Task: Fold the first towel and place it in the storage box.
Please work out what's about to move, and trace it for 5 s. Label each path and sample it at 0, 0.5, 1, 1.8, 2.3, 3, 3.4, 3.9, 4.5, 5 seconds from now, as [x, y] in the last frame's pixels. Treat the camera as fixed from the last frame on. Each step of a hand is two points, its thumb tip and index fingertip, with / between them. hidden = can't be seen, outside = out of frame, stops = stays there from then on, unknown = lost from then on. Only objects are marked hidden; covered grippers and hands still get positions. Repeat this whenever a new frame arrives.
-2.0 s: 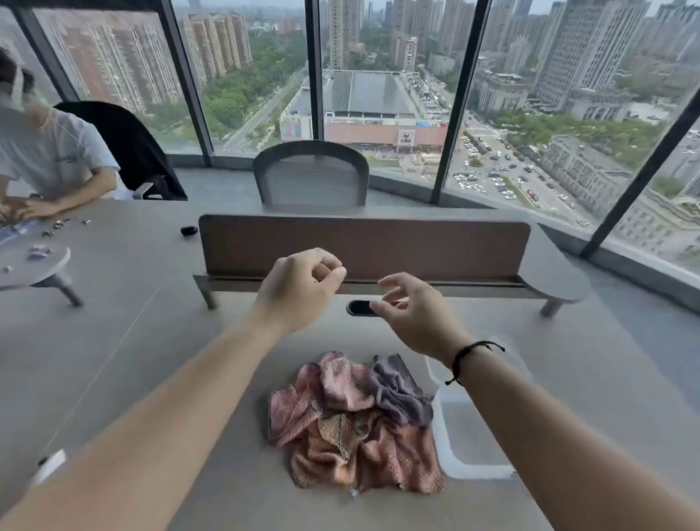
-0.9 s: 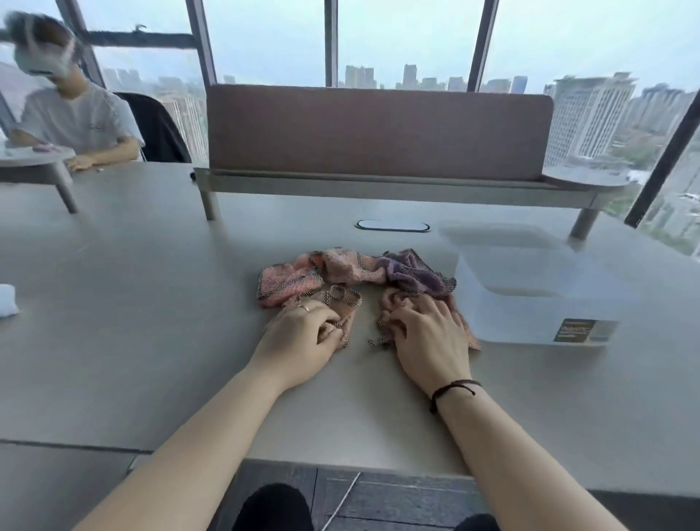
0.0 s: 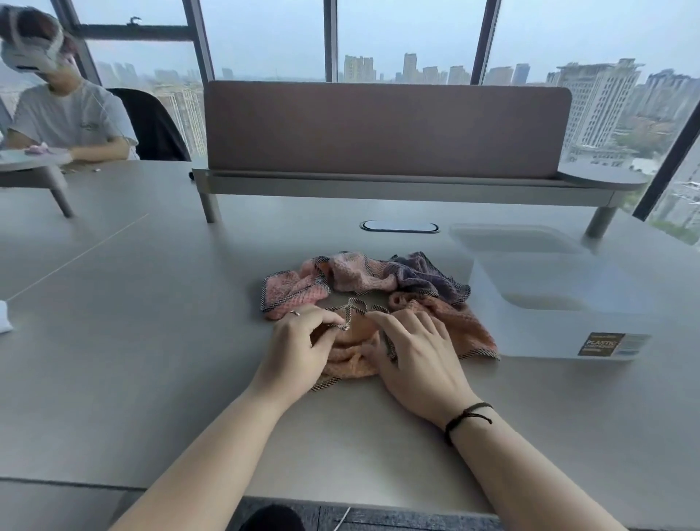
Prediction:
orange towel with dark trim: [345, 346] [341, 351] [320, 326] [272, 292] [311, 373] [326, 334] [317, 358] [319, 378] [328, 376] [328, 376]
left hand: [335, 331]/[341, 323] [355, 293]/[353, 290] [273, 195]/[270, 209] [172, 171]/[174, 176] [255, 297]/[254, 309] [264, 284]/[260, 291] [242, 338]/[243, 335] [240, 374]/[238, 382] [283, 320]/[294, 311] [313, 360]/[305, 318]
right hand: [366, 348]/[370, 317] [348, 316]/[378, 327] [390, 284]/[403, 291] [488, 201]/[480, 217] [393, 291]/[393, 300] [399, 282]/[398, 279] [417, 339]/[415, 333] [426, 397]/[424, 395] [370, 309]/[368, 309] [311, 351]/[326, 319]

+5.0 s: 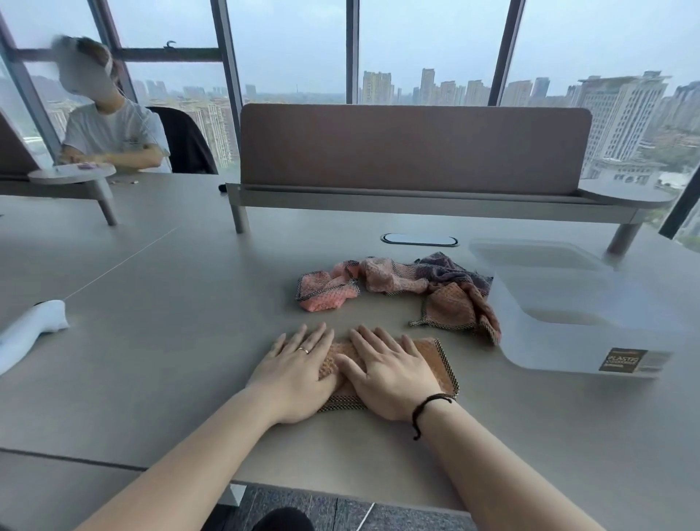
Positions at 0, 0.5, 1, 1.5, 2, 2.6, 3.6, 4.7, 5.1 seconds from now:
orange towel with dark trim: [361, 372] [361, 372] [376, 390] [402, 392] [403, 386] [400, 358] [387, 342] [382, 347] [382, 347]
left hand: [339, 365]/[331, 325] [355, 379]/[342, 329] [334, 360]/[318, 351] [377, 364]/[377, 331] [369, 345]/[372, 328] [401, 375]/[390, 348] [364, 311]/[356, 326] [365, 343]/[371, 316] [378, 359]/[383, 342]
right hand: [339, 356]/[351, 326] [400, 356]/[416, 321] [426, 371]/[422, 349] [467, 423]/[441, 421] [443, 428]/[427, 419] [420, 326]/[416, 353] [391, 310]/[405, 321] [374, 350]/[383, 313] [391, 354]/[402, 315]

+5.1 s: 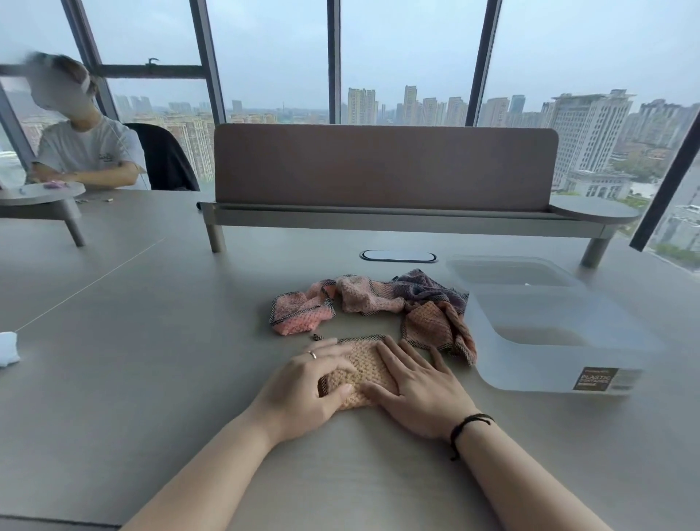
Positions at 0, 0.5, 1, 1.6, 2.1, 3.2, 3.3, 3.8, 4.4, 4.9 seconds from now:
orange towel with dark trim: [357, 372] [358, 366] [363, 357] [362, 355] [361, 358] [362, 356] [362, 356] [359, 353] [462, 287] [516, 316]
left hand: [351, 387]/[357, 368] [356, 380]/[362, 377] [345, 353]/[341, 363] [347, 335]/[333, 331] [369, 359]/[370, 337] [357, 366]/[360, 331] [360, 366]/[361, 329] [362, 360]/[351, 346] [466, 265]/[455, 271] [514, 269]/[488, 264]
right hand: [363, 381]/[377, 337] [371, 404]/[366, 366] [381, 351]/[406, 365] [375, 338]/[391, 337] [377, 341]/[380, 337] [359, 362]/[367, 330] [361, 365]/[366, 330] [372, 359]/[381, 349] [466, 301]/[456, 290] [522, 319]/[515, 298]

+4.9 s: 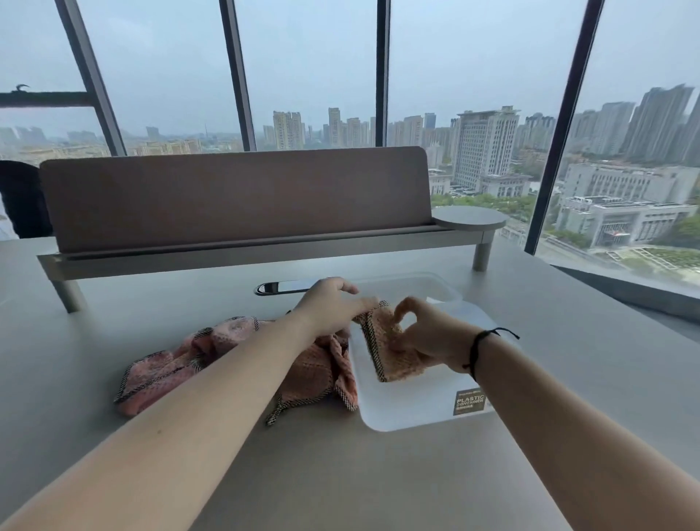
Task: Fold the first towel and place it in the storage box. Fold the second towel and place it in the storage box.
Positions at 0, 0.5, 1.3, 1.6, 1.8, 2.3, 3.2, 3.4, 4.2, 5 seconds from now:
orange towel with dark trim: [390, 345] [379, 365] stops
salmon-pink towel with dark trim: [314, 374] [314, 374] [307, 376] [222, 397] [192, 396] [84, 406] [226, 436] [218, 447] [198, 478] [204, 476]
left hand: [381, 296]/[361, 292] [313, 317]/[312, 305] [261, 389]/[260, 391] [196, 383]/[186, 358] [123, 374]/[124, 341] outside [145, 385]/[149, 381] [135, 406]/[140, 398] [100, 514]/[119, 505] [152, 451]/[161, 427]
right hand: [400, 347]/[391, 324] [394, 375]/[376, 350] [260, 412]/[267, 396] [245, 371]/[250, 370] [277, 357]/[272, 366] [210, 262]/[236, 282] [289, 357]/[284, 354] [294, 380]/[284, 372] [320, 451]/[303, 458] [289, 446]/[298, 448]

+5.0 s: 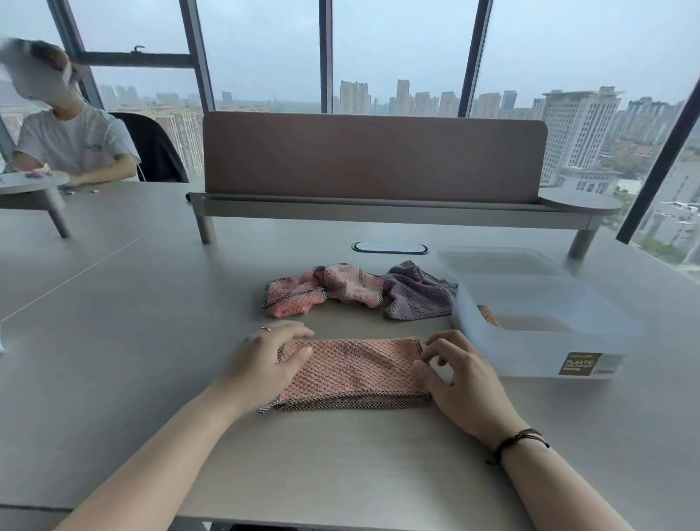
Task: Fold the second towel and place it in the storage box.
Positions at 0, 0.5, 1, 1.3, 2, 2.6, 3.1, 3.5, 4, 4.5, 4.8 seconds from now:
salmon-pink towel with dark trim: [352, 372] [357, 373] [351, 376] [349, 369] [349, 369] [349, 369] [356, 384] [370, 394] [364, 360] [358, 346] [357, 346]
left hand: [308, 348]/[313, 333] [335, 371]/[338, 336] [305, 364]/[343, 346] [354, 376]/[360, 338] [348, 374]/[333, 327] [336, 370]/[327, 328] [334, 371]/[319, 357] [350, 368]/[351, 338] [372, 388]/[360, 384] [347, 330]/[329, 345] [346, 333]/[328, 333]
right hand: [415, 366]/[423, 369] [412, 379]/[417, 371] [413, 371]/[412, 362] [317, 361]/[326, 330] [357, 371]/[376, 333] [363, 368]/[379, 334] [384, 373]/[390, 349] [416, 460]/[396, 429] [386, 360]/[406, 382] [366, 321]/[375, 329] [365, 322]/[376, 320]

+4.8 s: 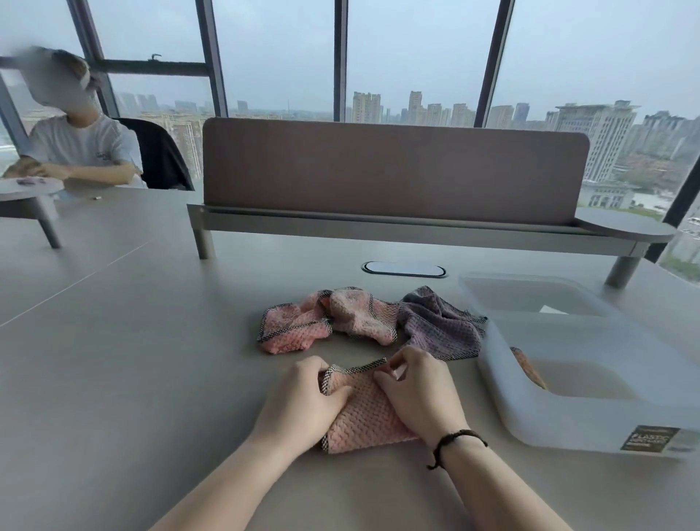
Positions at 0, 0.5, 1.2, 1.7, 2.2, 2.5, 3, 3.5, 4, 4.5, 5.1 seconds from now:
salmon-pink towel with dark trim: [366, 411] [363, 425] [363, 425] [379, 419] [379, 411] [376, 398] [379, 392] [376, 401] [372, 411] [367, 422] [471, 379]
left hand: [353, 382]/[331, 381] [353, 400]/[351, 392] [354, 425]/[369, 404] [363, 430]/[364, 429] [360, 413]/[357, 388] [352, 369]/[346, 377] [363, 365]/[352, 359] [374, 402]/[386, 362] [370, 408]/[375, 355] [370, 410]/[360, 400] [418, 335]/[411, 327]
right hand: [376, 367]/[389, 365] [354, 400]/[345, 370] [360, 430]/[383, 365] [364, 446]/[392, 363] [402, 404]/[408, 403] [396, 373]/[404, 385] [402, 380]/[396, 361] [356, 390]/[355, 355] [361, 398]/[375, 355] [372, 432]/[381, 387] [445, 382]/[441, 366]

